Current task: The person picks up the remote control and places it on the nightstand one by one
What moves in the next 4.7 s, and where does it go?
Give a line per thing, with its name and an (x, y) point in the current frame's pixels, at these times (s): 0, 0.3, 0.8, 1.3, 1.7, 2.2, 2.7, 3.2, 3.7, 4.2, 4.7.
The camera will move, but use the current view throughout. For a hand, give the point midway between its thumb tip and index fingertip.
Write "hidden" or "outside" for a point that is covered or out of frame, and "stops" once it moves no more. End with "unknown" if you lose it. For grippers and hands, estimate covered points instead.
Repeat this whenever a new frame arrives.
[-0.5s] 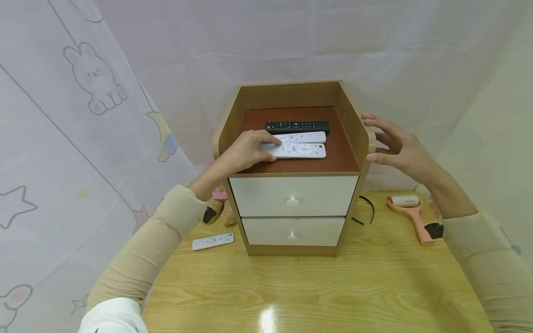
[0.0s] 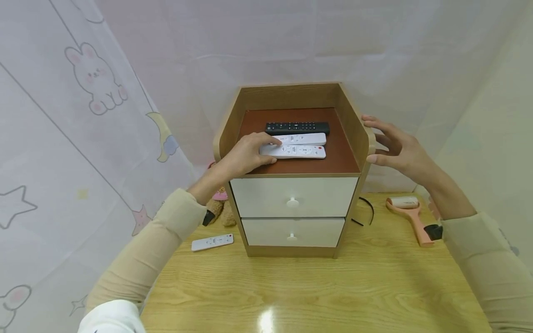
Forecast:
white remote control: (212, 242) (212, 242) (212, 242) (212, 242) (212, 242) (212, 242) (215, 241) (215, 241) (216, 240) (214, 239) (212, 224)
left hand: (272, 153) (266, 145) (194, 157) (190, 209) (195, 233) (198, 239) (200, 242) (198, 244) (196, 246) (193, 246) (191, 233)

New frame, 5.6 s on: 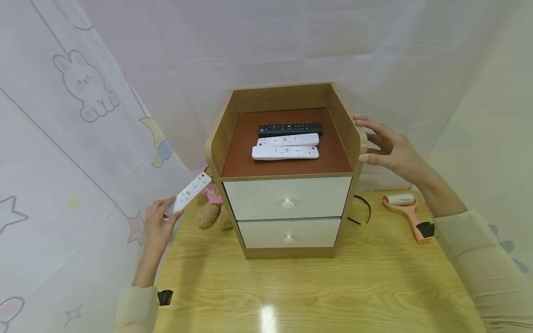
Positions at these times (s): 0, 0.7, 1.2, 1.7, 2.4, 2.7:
white remote control: (192, 191) (170, 154) (173, 133) (188, 111) (229, 101) (249, 110)
left hand: (171, 206) (149, 171) (150, 151) (163, 130) (202, 116) (223, 122)

